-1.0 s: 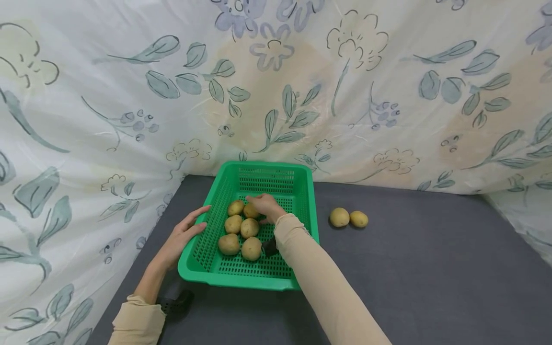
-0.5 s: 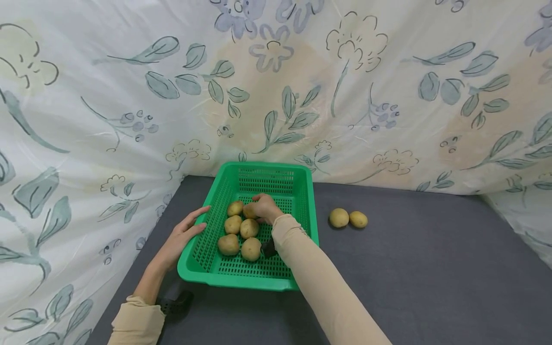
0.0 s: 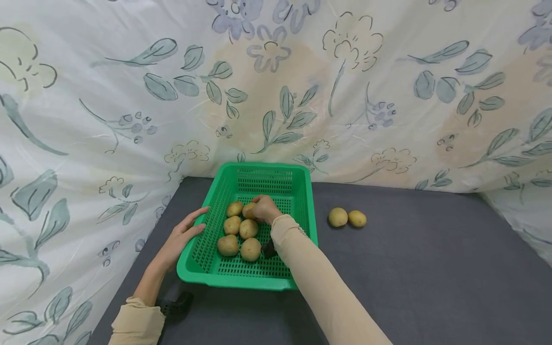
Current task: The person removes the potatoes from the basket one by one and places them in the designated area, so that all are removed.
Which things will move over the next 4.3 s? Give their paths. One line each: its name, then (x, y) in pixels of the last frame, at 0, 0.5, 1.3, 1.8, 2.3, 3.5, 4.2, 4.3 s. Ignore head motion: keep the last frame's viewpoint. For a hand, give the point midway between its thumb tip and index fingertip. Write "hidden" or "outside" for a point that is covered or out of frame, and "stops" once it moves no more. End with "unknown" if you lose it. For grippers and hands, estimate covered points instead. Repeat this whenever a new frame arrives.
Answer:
golden yellow potato: (250, 211) (251, 210) (258, 198) (261, 190) (269, 182) (305, 170) (325, 172) (328, 174)
right hand: (248, 208) (250, 207) (257, 196) (261, 187) (269, 179) (307, 164) (328, 168) (330, 169)

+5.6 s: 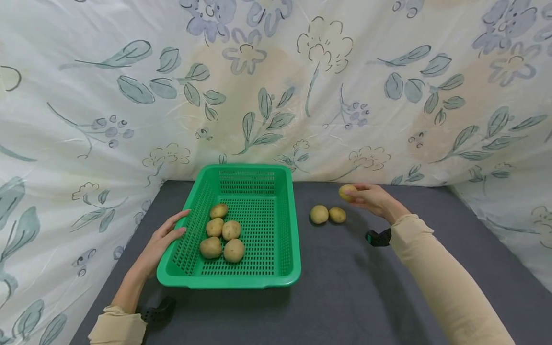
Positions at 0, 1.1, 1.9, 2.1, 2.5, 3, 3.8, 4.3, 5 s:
golden yellow potato: (348, 193) (355, 213) stops
right hand: (351, 188) (359, 209) (357, 210) (357, 211) (358, 210) (358, 210) (367, 199) (368, 191) (359, 177)

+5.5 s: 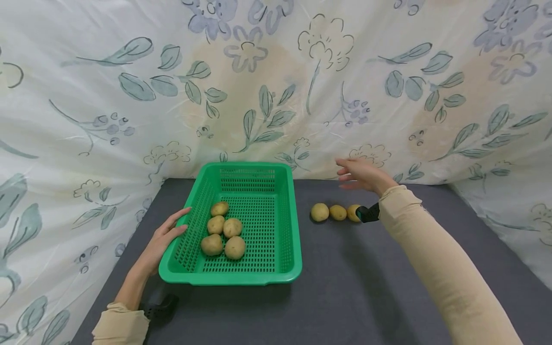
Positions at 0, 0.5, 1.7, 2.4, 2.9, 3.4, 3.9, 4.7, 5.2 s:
right hand: (341, 161) (317, 157) (255, 171) (237, 185) (231, 189) (231, 193) (232, 193) (231, 209) (227, 223)

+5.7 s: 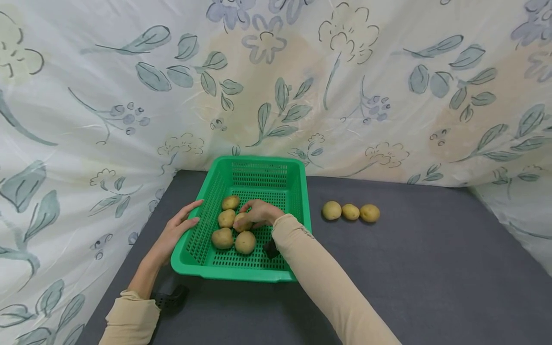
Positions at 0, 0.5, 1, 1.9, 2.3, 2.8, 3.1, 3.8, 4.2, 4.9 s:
pale tan potato: (242, 222) (242, 222) (242, 213) (249, 192) (262, 178) (284, 170) (300, 166) (333, 166) (350, 170) (374, 181)
right hand: (237, 220) (238, 220) (238, 210) (246, 187) (260, 173) (283, 163) (299, 159) (333, 160) (349, 164) (375, 175)

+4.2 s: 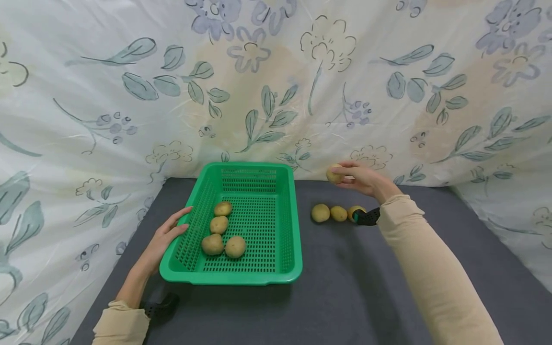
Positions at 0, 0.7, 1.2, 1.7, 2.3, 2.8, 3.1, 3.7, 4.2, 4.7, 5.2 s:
pale tan potato: (336, 173) (359, 184) (371, 194) (381, 206) (379, 216) stops
right hand: (334, 168) (359, 178) (371, 187) (378, 201) (385, 211) (382, 212) (380, 206) (387, 210) (380, 212) stops

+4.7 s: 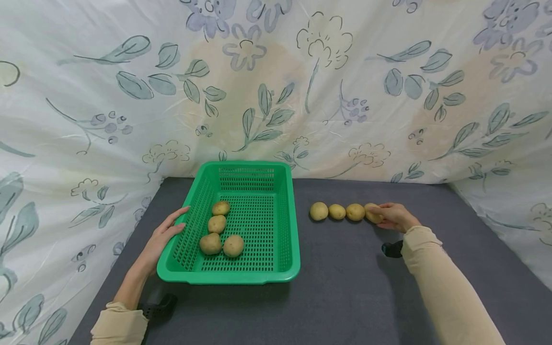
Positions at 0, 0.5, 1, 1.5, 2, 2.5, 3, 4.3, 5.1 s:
right hand: (377, 209) (378, 207) (388, 203) (386, 190) (369, 175) (353, 168) (330, 164) (278, 162) (259, 169)

